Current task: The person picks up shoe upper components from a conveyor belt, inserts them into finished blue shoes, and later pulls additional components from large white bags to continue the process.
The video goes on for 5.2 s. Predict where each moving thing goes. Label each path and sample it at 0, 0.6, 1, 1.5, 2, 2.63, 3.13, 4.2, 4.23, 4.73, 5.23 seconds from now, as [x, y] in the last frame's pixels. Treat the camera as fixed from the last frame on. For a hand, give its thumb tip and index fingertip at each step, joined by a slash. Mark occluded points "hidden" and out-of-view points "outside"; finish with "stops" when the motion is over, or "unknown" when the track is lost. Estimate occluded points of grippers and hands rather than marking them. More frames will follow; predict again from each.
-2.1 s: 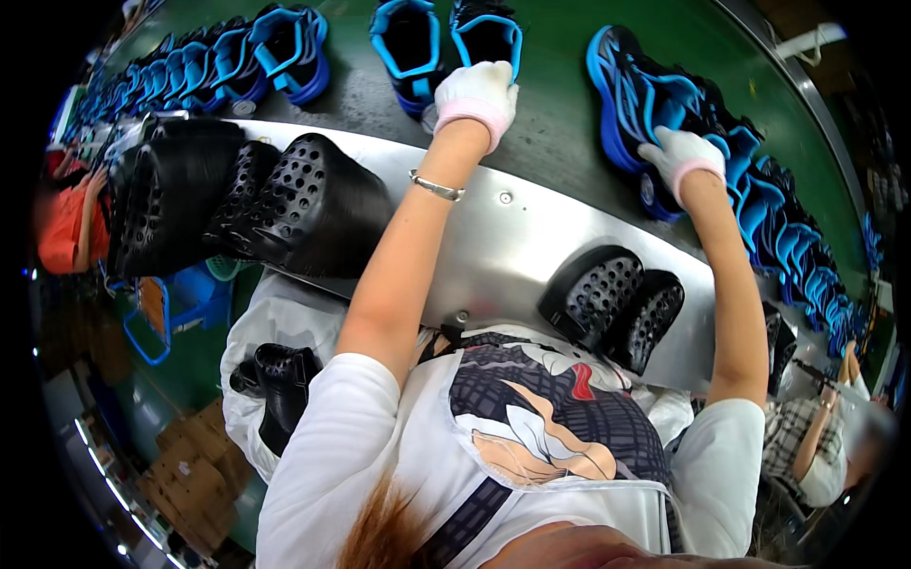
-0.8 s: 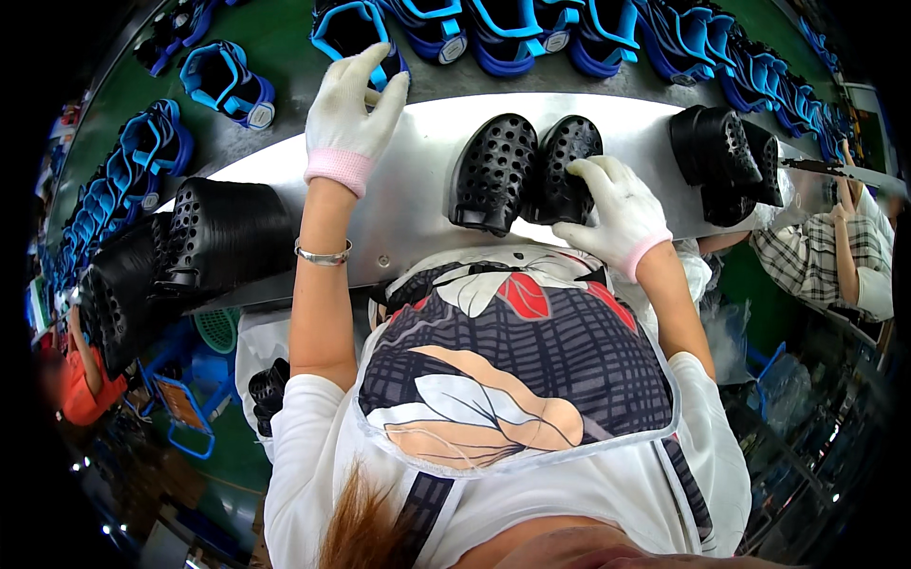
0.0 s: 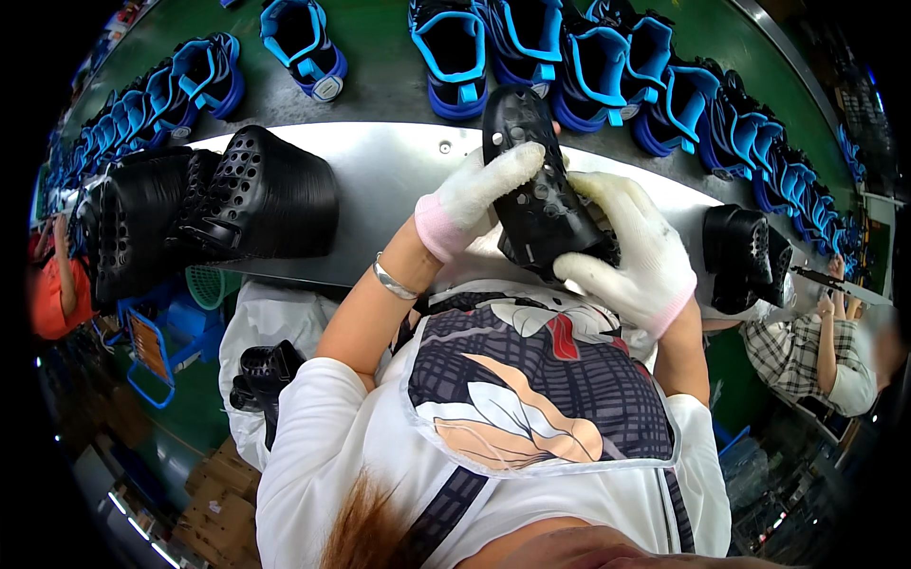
blue and black sneaker: [450, 57] [450, 57] [450, 57] [443, 57] [437, 61] [420, 34] [421, 47] [337, 41] stops
blue and black sneaker: [527, 38] [527, 38] [527, 38] [527, 38] [527, 38] [527, 38] [527, 38] [485, 36] [487, 35] [477, 59] [468, 47]
blue and black sneaker: [591, 74] [591, 74] [591, 74] [591, 74] [591, 74] [591, 74] [591, 74] [561, 57] [564, 57] [547, 47] [547, 47]
black perforated shoe insert: [534, 178] [484, 110] [484, 70] [489, 60] [459, 50] hidden hidden hidden hidden hidden hidden
left hand: [531, 144]/[557, 134] [478, 101]/[471, 73] [448, 48]/[451, 37] outside outside [448, 64]/[443, 61] [473, 99]/[456, 104] [511, 39]/[494, 47] [514, 36]/[496, 46] [504, 91]/[484, 78] [484, 95]/[479, 67]
right hand: [561, 264]/[579, 183] [497, 188]/[530, 153] [497, 135]/[524, 115] [496, 44]/[551, 57] [454, 27]/[515, 31] [422, 48]/[452, 45] [421, 48]/[428, 44] [575, 88]/[588, 88] [577, 88]/[590, 88] [597, 160]/[605, 138] [549, 267]/[574, 222]

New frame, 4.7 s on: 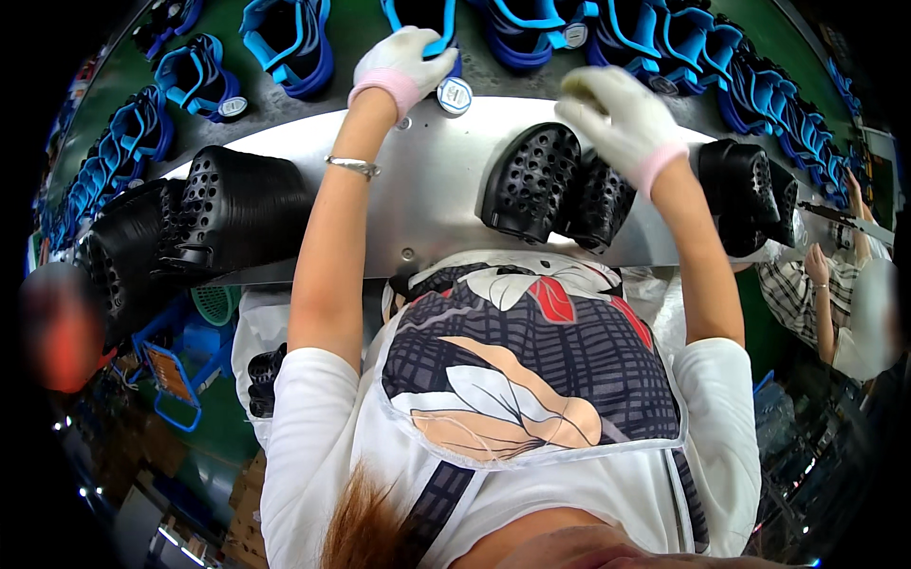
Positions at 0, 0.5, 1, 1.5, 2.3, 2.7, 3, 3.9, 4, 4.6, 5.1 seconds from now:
blue and black sneaker: [423, 28] [398, 18] [398, 18] [398, 18] [399, 6] [397, 9] [394, 8] [335, 31] [345, 28] [310, 45] [310, 45]
black perforated shoe insert: [535, 179] [531, 170] [479, 153] [426, 108] [427, 9] hidden hidden hidden hidden hidden hidden
black perforated shoe insert: [601, 202] [601, 202] [601, 202] [601, 202] [601, 202] [601, 202] [601, 202] [601, 202] [601, 202] [614, 187] [503, 143]
left hand: [459, 55]/[437, 46] [430, 64]/[421, 36] [447, 73]/[512, 89] [388, 58]/[407, 46] [444, 60]/[433, 47] [459, 58]/[444, 51] [460, 67]/[444, 66] [351, 47]/[335, 29] [354, 40]/[338, 19] [448, 73]/[450, 55] [483, 100]/[544, 117]
right hand: [565, 110]/[573, 85] [533, 230]/[553, 179] [524, 244]/[529, 148] [446, 169]/[470, 109] [440, 7]/outside [410, 12]/[432, 9] [413, 19]/[424, 16] [645, 124]/[643, 113] [656, 181]/[655, 170] [604, 241]/[626, 194] [542, 234]/[545, 144]

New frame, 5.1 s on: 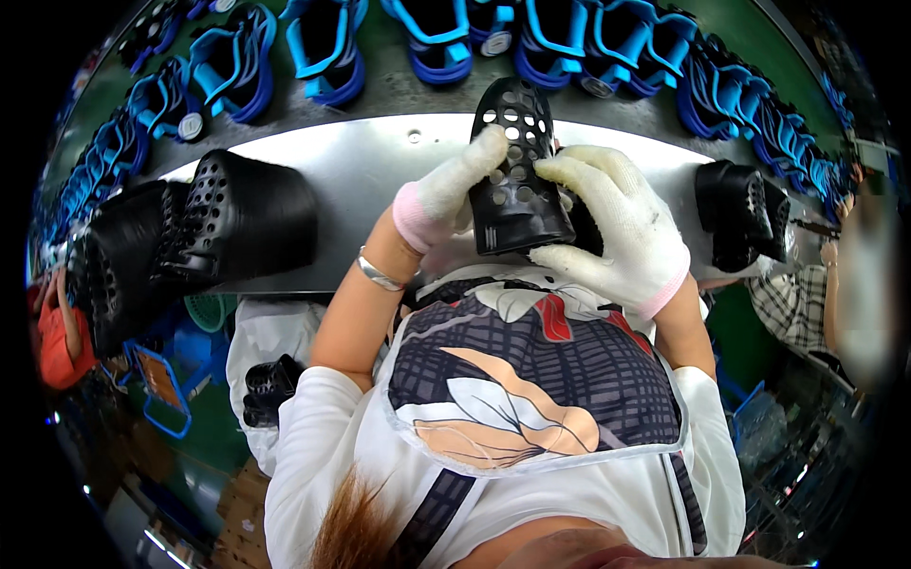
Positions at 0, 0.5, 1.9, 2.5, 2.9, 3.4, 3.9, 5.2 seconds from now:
blue and black sneaker: [431, 36] [431, 36] [383, 12] [367, 14] [367, 29] [271, 56] stops
blue and black sneaker: [491, 23] [491, 23] [491, 23] [491, 23] [491, 23] [432, 4] [467, 38] [439, 49]
blue and black sneaker: [552, 40] [552, 40] [552, 40] [552, 40] [552, 40] [511, 29] [551, 40] [520, 24]
black perforated shoe insert: [515, 168] [463, 105] hidden hidden hidden hidden hidden hidden
black perforated shoe insert: [539, 209] [539, 209] [539, 209] [539, 209] [539, 209] [539, 209] [539, 209] [497, 164]
left hand: [492, 122]/[547, 139] [474, 116]/[477, 98] [453, 69]/[435, 68] [441, 66]/[423, 69] [406, 53]/[390, 47] [452, 36]/[436, 8] [502, 75]/[484, 66] [478, 125]/[518, 125]
right hand: [545, 253]/[551, 167] [502, 179]/[528, 129] [416, 27]/[434, 24] [393, 7]/[406, 6] [405, 17]/[416, 10] [486, 66]/[516, 59] [565, 62]/[576, 39] [530, 248]/[540, 157]

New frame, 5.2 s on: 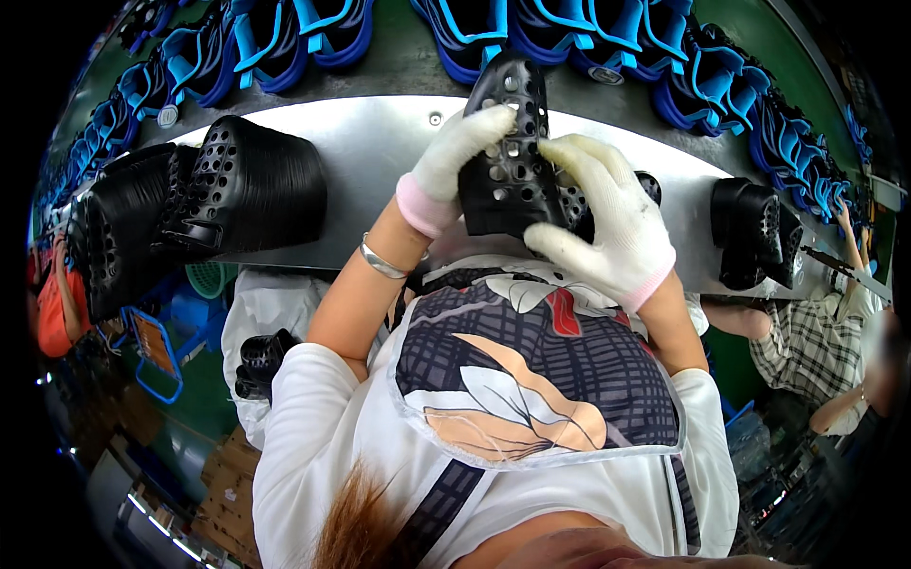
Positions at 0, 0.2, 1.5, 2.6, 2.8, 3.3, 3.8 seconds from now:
blue and black sneaker: [467, 36] [467, 36] [467, 36] [399, 18] [397, 18] [374, 10] [326, 20]
blue and black sneaker: [549, 28] [549, 28] [549, 28] [549, 28] [549, 28] [549, 28] outside
black perforated shoe insert: [508, 149] [504, 132] [473, 64] hidden hidden hidden hidden
left hand: [492, 109]/[532, 112] [495, 108]/[510, 86] [424, 55]/[438, 41] [471, 65]/[449, 74] [461, 68]/[438, 75] [403, 46]/[385, 58] [445, 34]/[426, 6]
right hand: [536, 234]/[552, 145] [524, 209]/[554, 134] [503, 99]/[541, 97] outside/[442, 3] [409, 4]/[425, 7] [607, 211]/[622, 179] [578, 252]/[602, 219]

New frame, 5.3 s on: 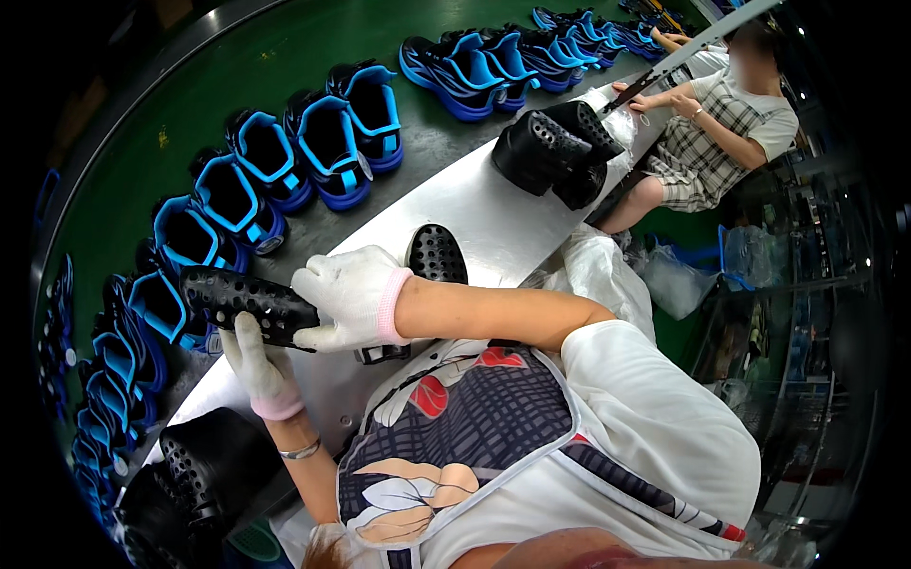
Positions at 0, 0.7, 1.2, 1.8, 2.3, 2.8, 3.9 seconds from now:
blue and black sneaker: [192, 242] [192, 242] [175, 247] [176, 257] [189, 310] [134, 343] [134, 343]
black perforated shoe insert: [249, 304] [192, 299] [155, 270] hidden hidden hidden hidden
black perforated shoe insert: [369, 327] [369, 327] [369, 327] [369, 327] [369, 327] [362, 316] [249, 324]
left hand: [241, 318]/[235, 288] [216, 299]/[198, 287] [216, 271]/[211, 267] [211, 283]/[216, 290] [202, 292]/[196, 303] [248, 305]/[234, 288] [224, 309]/[217, 295]
right hand: [306, 337]/[321, 290] [251, 281]/[279, 246] [165, 256]/[187, 215] [172, 250]/[178, 243] [266, 292]/[270, 253] [396, 350]/[373, 304] [292, 351]/[301, 307]

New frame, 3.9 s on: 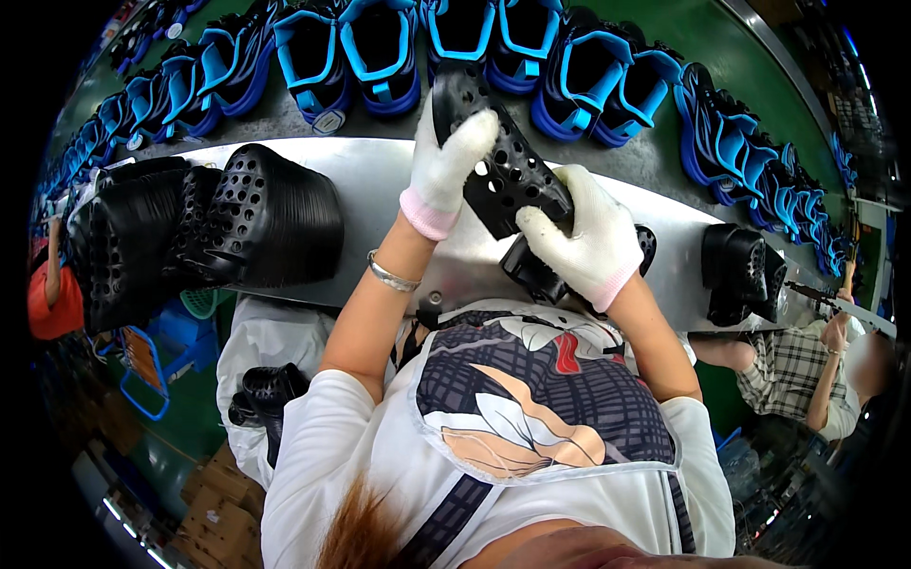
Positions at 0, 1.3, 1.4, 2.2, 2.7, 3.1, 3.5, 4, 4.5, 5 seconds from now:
blue and black sneaker: [460, 34] [443, 32] [444, 31] [425, 38] [402, 31] [397, 34] [368, 52] stops
blue and black sneaker: [524, 43] [524, 43] [524, 43] [524, 43] [524, 43] [524, 43] [463, 25] [496, 57] [469, 57] [469, 57]
black perforated shoe insert: [622, 268] [622, 268] [622, 268] [622, 268] [622, 268] [622, 268] [622, 268] [622, 268] [622, 264] [589, 230]
left hand: [486, 119]/[483, 101] [467, 85]/[451, 95] [467, 85]/[451, 96] [443, 56]/[416, 67] [427, 51]/[393, 62] [459, 49]/[438, 27] [462, 62]/[446, 48] [512, 106]/[498, 79] [504, 141]/[501, 109] [577, 195]/[590, 202]
right hand: [520, 215]/[545, 190] [464, 44]/[464, 39] [462, 42]/[461, 37] [615, 181]/[620, 175] [602, 312]/[623, 276] [595, 316]/[620, 283] [592, 314]/[620, 281] [595, 309]/[622, 279] [597, 303]/[627, 273] [584, 316]/[613, 241]

